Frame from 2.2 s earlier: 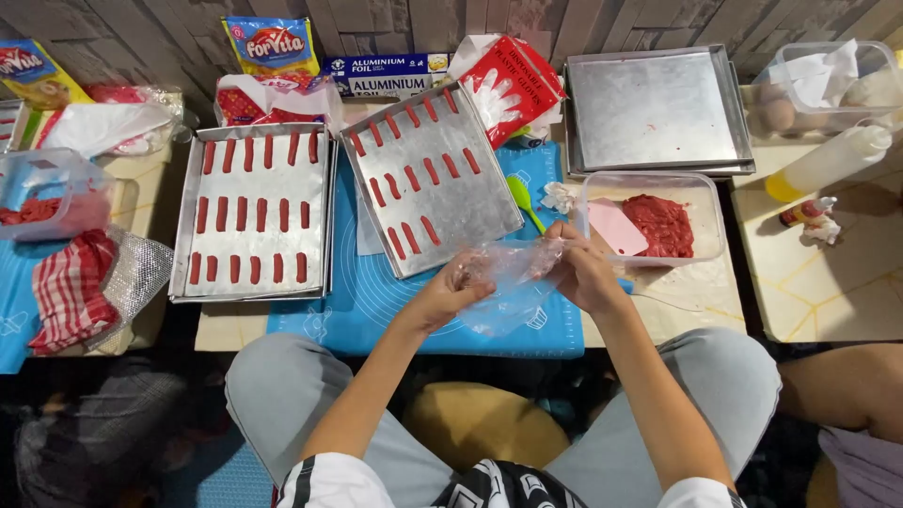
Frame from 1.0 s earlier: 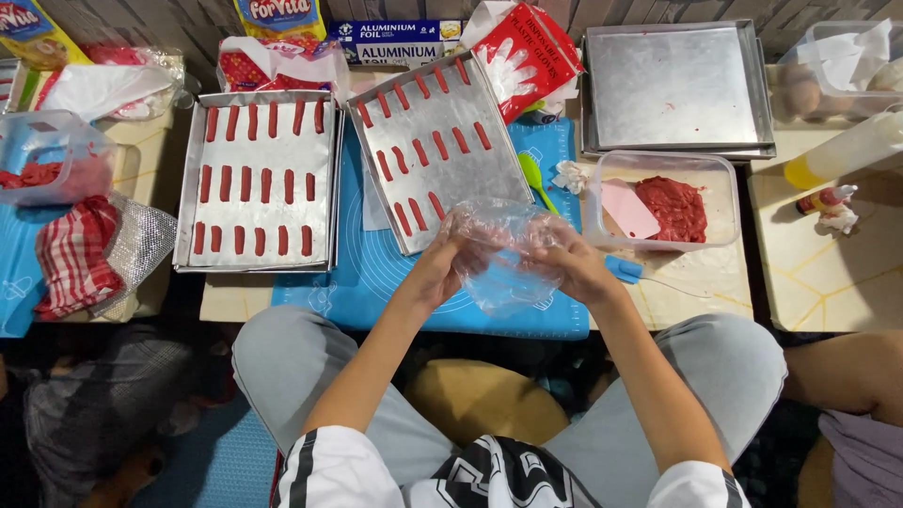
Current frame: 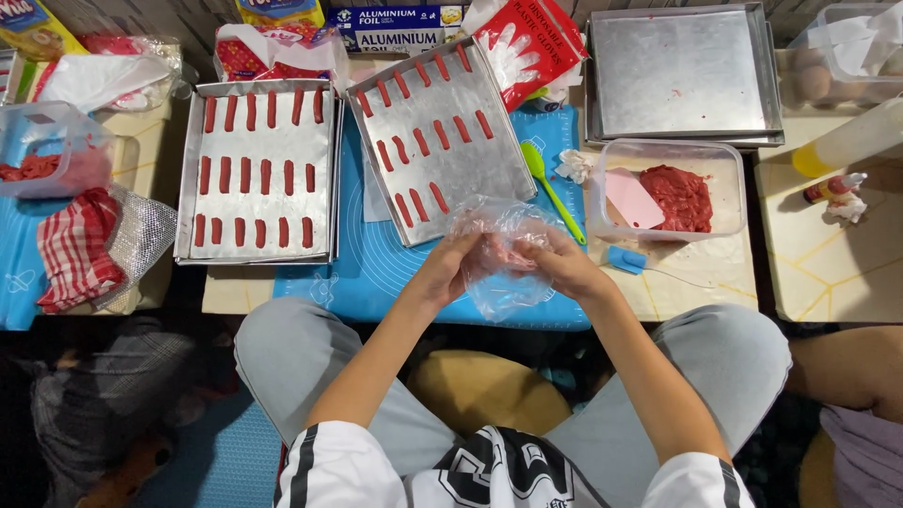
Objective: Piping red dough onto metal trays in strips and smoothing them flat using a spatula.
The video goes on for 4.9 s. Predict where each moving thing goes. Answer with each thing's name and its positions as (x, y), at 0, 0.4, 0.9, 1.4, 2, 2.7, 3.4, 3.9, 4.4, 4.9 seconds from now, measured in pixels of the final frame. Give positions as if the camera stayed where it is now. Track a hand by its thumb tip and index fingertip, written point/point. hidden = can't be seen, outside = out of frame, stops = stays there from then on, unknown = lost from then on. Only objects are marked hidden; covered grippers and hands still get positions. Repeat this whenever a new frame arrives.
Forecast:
clear plastic piping bag: (504, 258) (507, 260) (498, 259) (493, 255) (491, 259) (563, 250) (574, 243) stops
pink dough scraper: (632, 199) (632, 199) (632, 199) (619, 196) (645, 174) (703, 186) (696, 173) (691, 179) (685, 182) (681, 180)
left hand: (476, 228)/(487, 229) (495, 236)/(499, 258) (480, 237)/(483, 253) (465, 223)/(475, 240) (442, 215)/(478, 233) (588, 222)/(585, 195) (603, 212)/(600, 171) stops
right hand: (523, 244)/(521, 225) (535, 231)/(539, 216) (536, 255)/(538, 219) (615, 210)/(630, 191) (681, 178)/(673, 177) (718, 155)/(730, 135) (713, 154)/(728, 146) (709, 155)/(726, 155) (707, 159)/(722, 158) (701, 161)/(719, 163)

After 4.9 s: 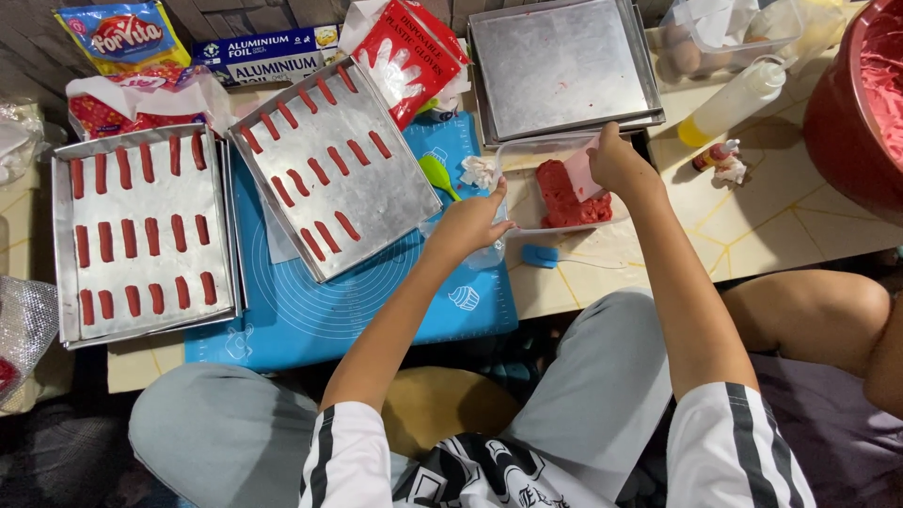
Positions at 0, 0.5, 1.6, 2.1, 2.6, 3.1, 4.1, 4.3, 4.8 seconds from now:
clear plastic piping bag: (484, 254) (483, 253) (480, 251) (417, 233) (394, 261) (406, 289) stops
pink dough scraper: (583, 174) (576, 175) (535, 192) (582, 159) (498, 207) (459, 234) (453, 253) (453, 251) (459, 228)
lump of red dough: hidden hidden hidden (540, 163) (457, 188) (408, 218) (394, 267) (395, 263) (405, 254)
left hand: (510, 222)/(501, 180) (508, 223)/(498, 181) (507, 222)/(498, 179) (413, 231)/(396, 187) (362, 235)/(364, 215) (369, 241)/(386, 236) (365, 241)/(391, 246) stops
right hand: (597, 152)/(613, 152) (588, 154)/(603, 147) (543, 180)/(559, 178) (596, 135)/(605, 143) (507, 211)/(507, 202) (463, 251)/(459, 228) (453, 261)/(431, 253) (460, 254)/(432, 251) (494, 250)/(448, 241)

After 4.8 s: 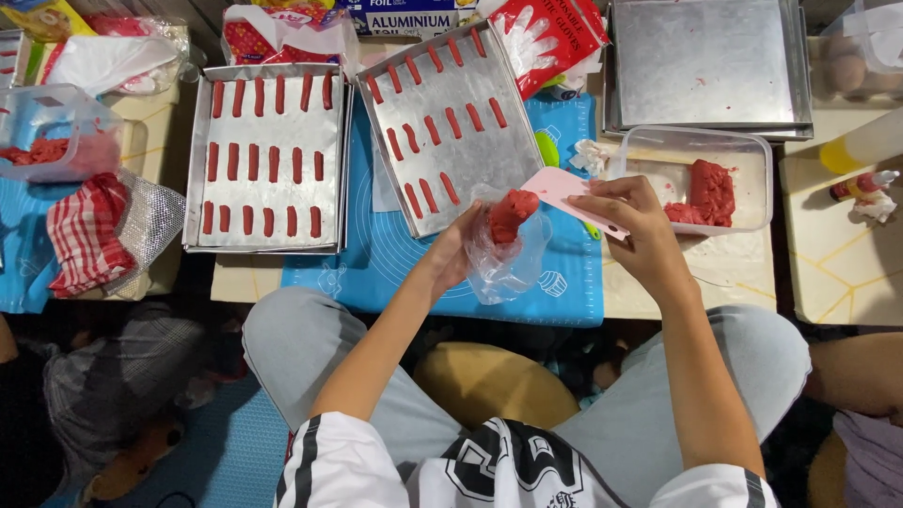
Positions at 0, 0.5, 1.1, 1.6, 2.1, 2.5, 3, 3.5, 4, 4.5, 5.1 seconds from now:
clear plastic piping bag: (505, 250) (507, 253) (512, 252) (517, 253) (533, 236) (577, 213) (571, 205) (552, 261) (563, 250) (511, 271) (498, 274)
pink dough scraper: (571, 199) (582, 196) (678, 196) stops
lump of red dough: (511, 216) (487, 238) (487, 245) (494, 240) (538, 235) (575, 213) (543, 227) (523, 236) (540, 206) (496, 257) (492, 266)
left hand: (480, 199)/(502, 204) (476, 200)/(497, 206) (484, 199)/(503, 206) (492, 199)/(503, 212) (509, 172)/(513, 181) (504, 133)/(523, 145) (544, 134)/(554, 145) (601, 337)/(592, 342) (578, 344)/(585, 339) (506, 239)/(512, 244) (483, 225)/(514, 235)
right hand: (609, 225)/(571, 204) (621, 235)/(582, 198) (583, 236)/(588, 189) (549, 244)/(553, 202) (575, 238)/(575, 196) (655, 222)/(665, 166) (597, 241)/(560, 242) (570, 228)/(533, 246) (585, 236)/(561, 258) (522, 280)/(523, 296) (502, 295)/(510, 305)

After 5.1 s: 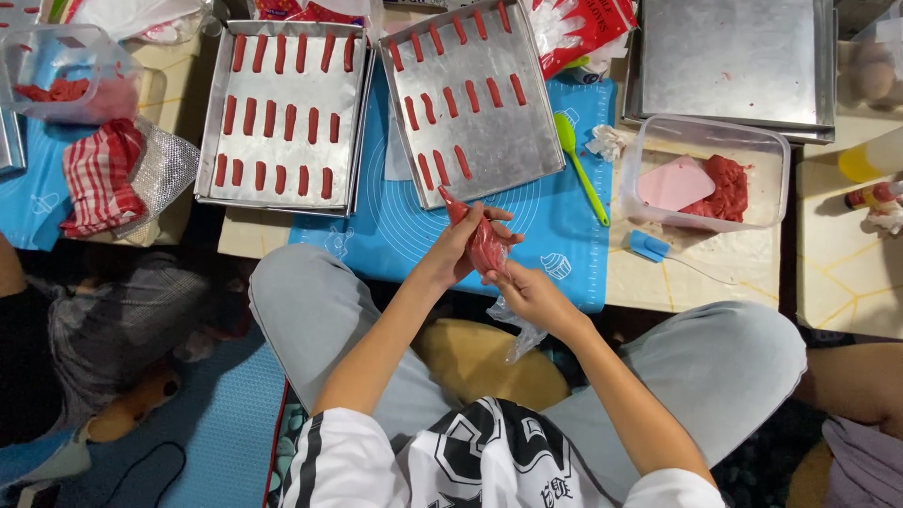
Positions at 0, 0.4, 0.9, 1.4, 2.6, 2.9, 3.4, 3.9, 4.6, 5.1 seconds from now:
clear plastic piping bag: (488, 253) (480, 257) (479, 256) (496, 276) (680, 286) (673, 286) (661, 279) (668, 283) (671, 276) (589, 264)
lump of red dough: (483, 244) (474, 247) (475, 248) (491, 264) (676, 252) (669, 253) (659, 247) (666, 250) (671, 242) (591, 234)
left hand: (477, 201)/(507, 215) (465, 199)/(502, 201) (452, 190)/(500, 197) (488, 212)/(527, 224) (510, 264)/(524, 263) (511, 266)/(524, 265) (512, 268)/(523, 266) (512, 268)/(524, 266) (514, 269)/(526, 267) (537, 290)/(547, 281)
right hand: (490, 275)/(497, 285) (482, 283)/(493, 294) (486, 282)/(493, 291) (491, 280)/(487, 264) (664, 270)/(669, 218) (658, 270)/(665, 217) (648, 262)/(665, 206) (655, 272)/(680, 208) (655, 264)/(684, 218) (569, 242)/(577, 224)

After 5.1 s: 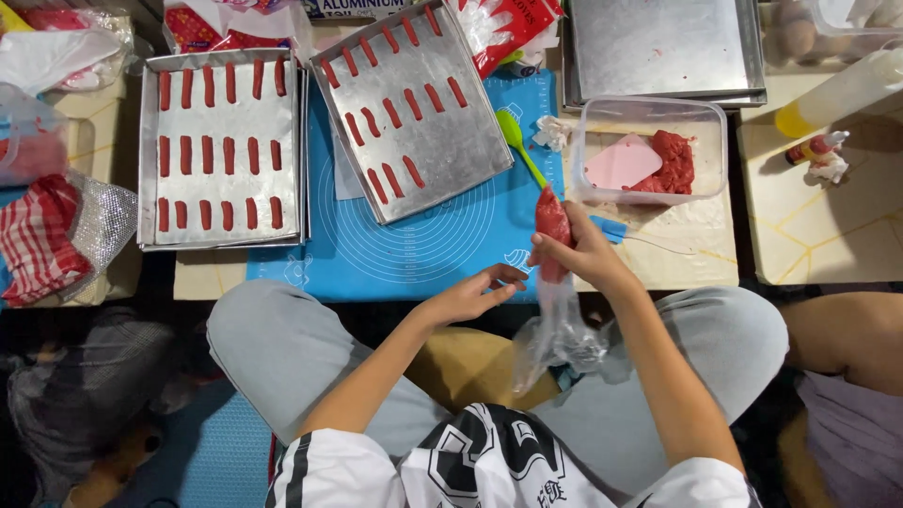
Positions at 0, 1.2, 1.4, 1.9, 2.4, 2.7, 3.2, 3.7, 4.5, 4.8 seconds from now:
clear plastic piping bag: (555, 257) (480, 236) (481, 235) (491, 236) (534, 227) (539, 230) (551, 232) (549, 239) (558, 225) (550, 225)
metal tray with red dough strips: (409, 109) (409, 109) (409, 109) (409, 109) (409, 109) (417, 119) (422, 122) (436, 133) (442, 122) (447, 125)
lump of red dough: (552, 227) (477, 204) (480, 206) (492, 207) (533, 199) (537, 204) (548, 205) (545, 217) (538, 203) (528, 204)
left hand: (511, 290)/(521, 278) (485, 271)/(491, 274) (487, 275)/(495, 276) (493, 275)/(498, 278) (376, 205)/(365, 200) (385, 202)/(376, 200) (391, 166)/(400, 173) (418, 211)/(418, 210) (470, 256)/(467, 234) (474, 259)/(473, 237)
right hand: (531, 239)/(537, 219) (458, 204)/(456, 229) (465, 205)/(463, 229) (487, 192)/(475, 224) (534, 177)/(519, 217) (535, 184)/(522, 224) (546, 189)/(526, 223) (539, 197)/(522, 213) (531, 210)/(546, 212) (525, 211)/(538, 211)

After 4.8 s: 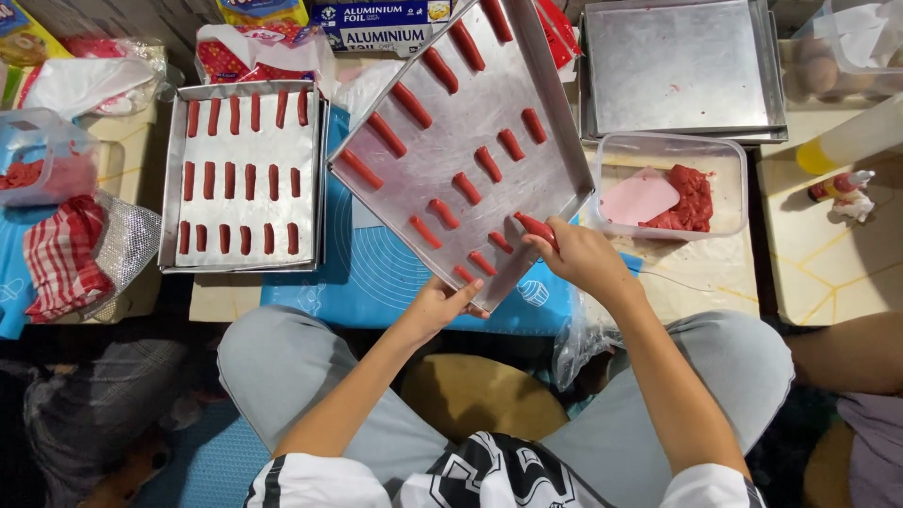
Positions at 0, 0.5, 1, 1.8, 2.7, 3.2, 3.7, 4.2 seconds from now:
clear plastic piping bag: (559, 251) (554, 249) (553, 250) (554, 250) (556, 255) (592, 243) (589, 240) (576, 241)
metal tray with red dough strips: (463, 152) (464, 154) (463, 154) (460, 150) (454, 149) (456, 151) (468, 154) (481, 163)
lump of red dough: (538, 229) (534, 228) (533, 229) (535, 232) (536, 240) (573, 216) (571, 214) (558, 220)
right hand: (534, 235)/(547, 236) (533, 236)/(543, 232) (532, 239)/(542, 230) (534, 242)/(542, 231) (534, 245)/(545, 245) (568, 214)/(575, 226) (563, 219)/(575, 221) (552, 226)/(571, 224)

